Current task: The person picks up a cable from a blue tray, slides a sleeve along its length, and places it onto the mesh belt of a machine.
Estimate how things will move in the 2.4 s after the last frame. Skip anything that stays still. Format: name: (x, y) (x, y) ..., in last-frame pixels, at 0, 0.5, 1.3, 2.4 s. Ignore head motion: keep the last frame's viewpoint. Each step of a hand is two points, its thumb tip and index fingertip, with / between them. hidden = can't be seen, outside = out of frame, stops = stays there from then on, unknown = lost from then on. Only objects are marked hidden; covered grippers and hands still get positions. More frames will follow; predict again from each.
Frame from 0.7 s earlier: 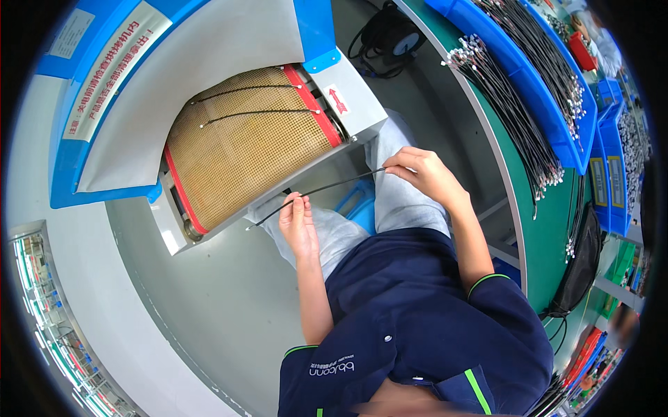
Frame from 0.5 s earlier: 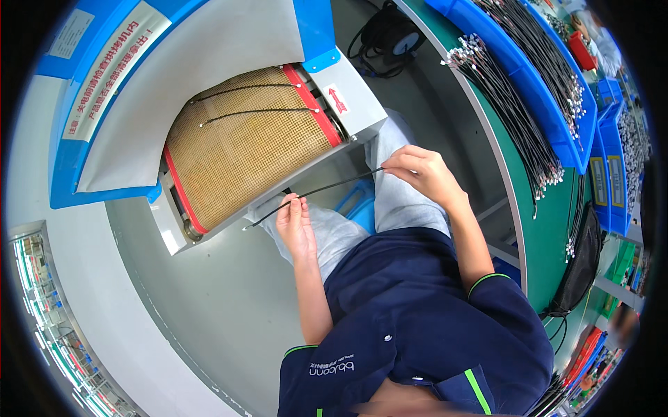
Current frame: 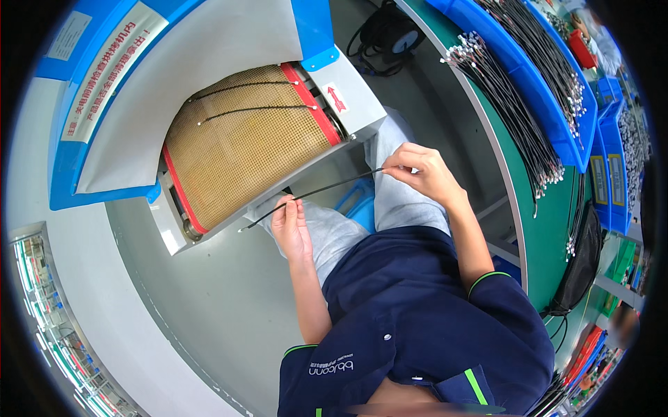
black sleeved cable with white connectors: (317, 191) (318, 192) (317, 194) (255, 135)
left hand: (289, 204)/(288, 198) (290, 204)/(290, 200) (292, 205)/(291, 199) (316, 206)/(314, 195)
right hand: (387, 171)/(388, 168) (389, 172)/(391, 170) (394, 178)/(392, 165) (302, 136)/(305, 132)

